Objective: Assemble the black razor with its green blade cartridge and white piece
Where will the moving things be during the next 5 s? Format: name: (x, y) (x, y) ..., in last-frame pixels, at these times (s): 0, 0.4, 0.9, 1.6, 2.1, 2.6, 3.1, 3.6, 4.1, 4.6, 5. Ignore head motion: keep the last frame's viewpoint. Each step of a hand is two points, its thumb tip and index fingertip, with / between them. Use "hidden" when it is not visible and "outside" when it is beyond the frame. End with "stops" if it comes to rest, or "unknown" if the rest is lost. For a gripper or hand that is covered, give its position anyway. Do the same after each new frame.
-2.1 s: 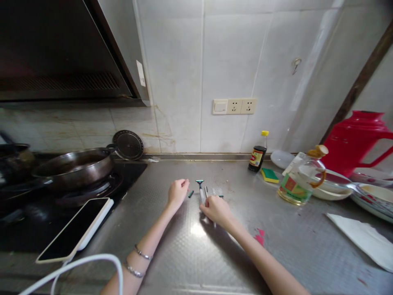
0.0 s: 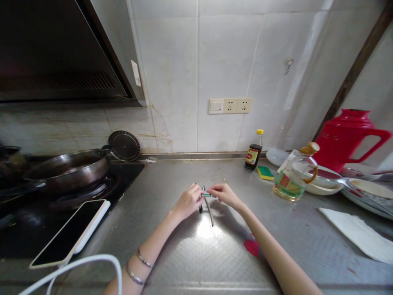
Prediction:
green blade cartridge: (206, 195) (204, 193) (205, 193) (207, 191) (206, 191) (208, 192) (217, 187) (216, 192) stops
clear plastic cartridge holder: (208, 193) (207, 191) (208, 190) (208, 189) (208, 189) (208, 190) (217, 185) (216, 189) stops
left hand: (203, 198)/(205, 198) (202, 196)/(203, 196) (202, 195)/(204, 195) (203, 192)/(204, 193) (203, 191)/(203, 194) (205, 192)/(204, 195) (202, 189)/(202, 192) (201, 188)/(202, 191) (201, 187)/(201, 191) (189, 178)/(189, 181) (187, 179)/(187, 182)
right hand: (208, 191)/(207, 195) (209, 193)/(208, 194) (210, 192)/(209, 194) (211, 190)/(209, 192) (211, 191)/(209, 191) (211, 192)/(209, 193) (222, 187)/(221, 188) (220, 189)/(219, 191) (220, 189)/(218, 191) (203, 195)/(206, 198) (199, 199)/(202, 199)

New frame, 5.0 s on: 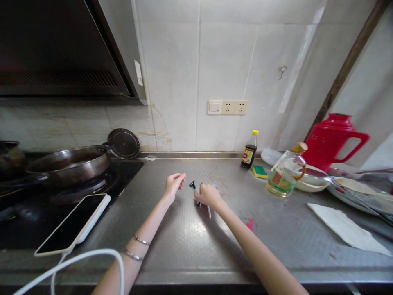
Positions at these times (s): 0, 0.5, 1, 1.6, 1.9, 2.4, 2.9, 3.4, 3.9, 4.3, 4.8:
black razor with green head: (195, 192) (194, 192) (228, 181) (236, 188) stops
white toothbrush: (209, 211) (209, 211) (209, 211) (209, 211) (209, 202) (213, 198) (225, 192) (256, 192) (253, 194) stops
green blade cartridge: (213, 190) (214, 190) (214, 190) (214, 190) (214, 190) (214, 190) (213, 189) (213, 188) (213, 188) (214, 186) (234, 198)
clear plastic cartridge holder: (213, 186) (212, 186) (212, 186) (212, 186) (212, 186) (212, 186) (213, 186) (213, 185) (213, 185) (215, 184) (235, 195)
left hand: (187, 175)/(186, 178) (188, 176)/(188, 179) (195, 188)/(193, 191) (205, 197)/(202, 203) (206, 196)/(203, 195) (209, 187)/(205, 195) (219, 181)/(216, 191) (216, 193)/(211, 182) (214, 193)/(210, 186) (218, 191)/(213, 185) (237, 206)/(232, 194)
right hand: (197, 194)/(200, 194) (196, 196)/(198, 195) (227, 186)/(231, 191) (238, 193)/(241, 197) (239, 191)/(243, 196) (225, 194)/(229, 203) (217, 196)/(223, 206) (253, 198)/(255, 205) (250, 200)/(252, 206) (248, 196)/(247, 193) (240, 206)/(234, 194)

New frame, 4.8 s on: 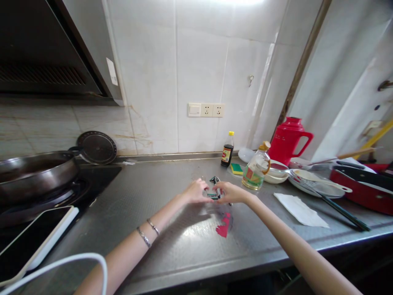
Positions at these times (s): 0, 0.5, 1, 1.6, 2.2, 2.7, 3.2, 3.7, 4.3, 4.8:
black razor with green head: (215, 183) (215, 183) (215, 183) (215, 183) (215, 183) (215, 183) (215, 183) (212, 182) (213, 182) (206, 180)
green blade cartridge: (212, 196) (229, 186) stops
clear plastic cartridge holder: (212, 193) (229, 184) (229, 184) stops
left hand: (214, 203)/(211, 192) (195, 190)/(191, 178) (183, 189)/(179, 179) (166, 185)/(165, 180) (166, 188)/(165, 182) stops
right hand: (217, 203)/(212, 192) (234, 192)/(229, 182) (233, 192)/(229, 180) (212, 179)/(211, 177) (196, 188)/(196, 189) (194, 191)/(192, 186) (194, 191)/(193, 187) (214, 184)/(216, 186) (217, 186)/(217, 186) (208, 180)/(209, 183)

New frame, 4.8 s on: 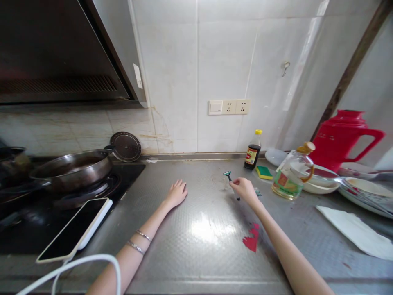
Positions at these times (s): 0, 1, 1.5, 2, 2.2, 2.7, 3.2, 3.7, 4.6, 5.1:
black razor with green head: (232, 184) (204, 185) (194, 186) (191, 189) (192, 190) stops
white toothbrush: (250, 197) (250, 197) (250, 197) (250, 197) (250, 197) (250, 197) (243, 193) (213, 192) (211, 192) (201, 193)
left hand: (186, 189)/(186, 184) (210, 199)/(205, 201) (193, 196)/(193, 199) (192, 199)/(190, 202) (192, 199)/(190, 202) (196, 194)/(190, 199) (196, 192)/(194, 196) (219, 209)/(212, 213) (210, 203)/(209, 203) (202, 197)/(199, 197)
right hand: (231, 183)/(233, 186) (205, 184)/(205, 184) (214, 182)/(213, 183) (247, 189)/(248, 190) (247, 190)/(249, 192) (249, 194)/(250, 194) (241, 189)/(243, 194) (215, 192)/(213, 195) (212, 188)/(212, 196) (221, 187)/(223, 197)

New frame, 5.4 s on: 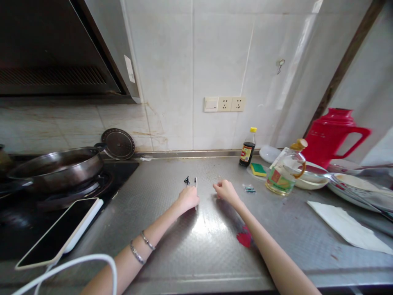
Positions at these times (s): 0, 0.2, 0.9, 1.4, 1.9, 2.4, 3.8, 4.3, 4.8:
green blade cartridge: (250, 191) (250, 191) (251, 191) (252, 191) (244, 189) (214, 195) (205, 192) stops
clear plastic cartridge holder: (248, 188) (248, 188) (250, 187) (251, 187) (243, 186) (214, 191) (205, 188) stops
left hand: (195, 198)/(194, 197) (196, 199)/(194, 197) (182, 184)/(181, 188) (177, 184)/(177, 187) (186, 185)/(185, 185) (212, 203)/(210, 185) (203, 197)/(201, 189) (187, 184)/(186, 185) (188, 191)/(185, 193)
right hand: (215, 186)/(217, 195) (216, 187)/(217, 195) (246, 189)/(240, 181) (257, 193)/(247, 183) (249, 191)/(243, 180) (224, 197)/(214, 183) (229, 196)/(219, 185) (214, 196)/(206, 182) (211, 195)/(203, 181)

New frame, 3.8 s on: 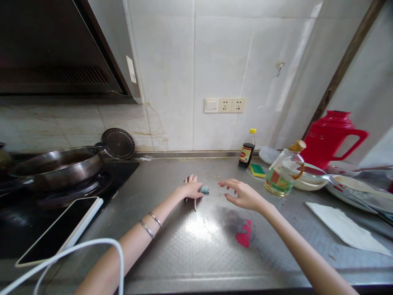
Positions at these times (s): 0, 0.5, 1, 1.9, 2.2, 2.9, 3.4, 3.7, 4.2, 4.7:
black razor with green head: (186, 197) (186, 197) (186, 187) (187, 186) (187, 187) (188, 188) (187, 191) stops
white toothbrush: (195, 203) (195, 203) (195, 203) (195, 203) (193, 187) (195, 190) (196, 195) stops
left hand: (203, 197)/(201, 189) (187, 184)/(186, 185) (188, 191)/(185, 193) (188, 192)/(185, 194) (188, 193)/(185, 194) (190, 192)/(185, 195) (174, 183)/(170, 178) (175, 184)/(170, 179) (174, 184)/(170, 179) (173, 182)/(174, 183)
right hand: (228, 196)/(219, 186) (214, 196)/(205, 182) (210, 195)/(203, 181) (205, 188)/(206, 192) (192, 201)/(197, 206) (195, 202)/(200, 205) (222, 184)/(223, 190) stops

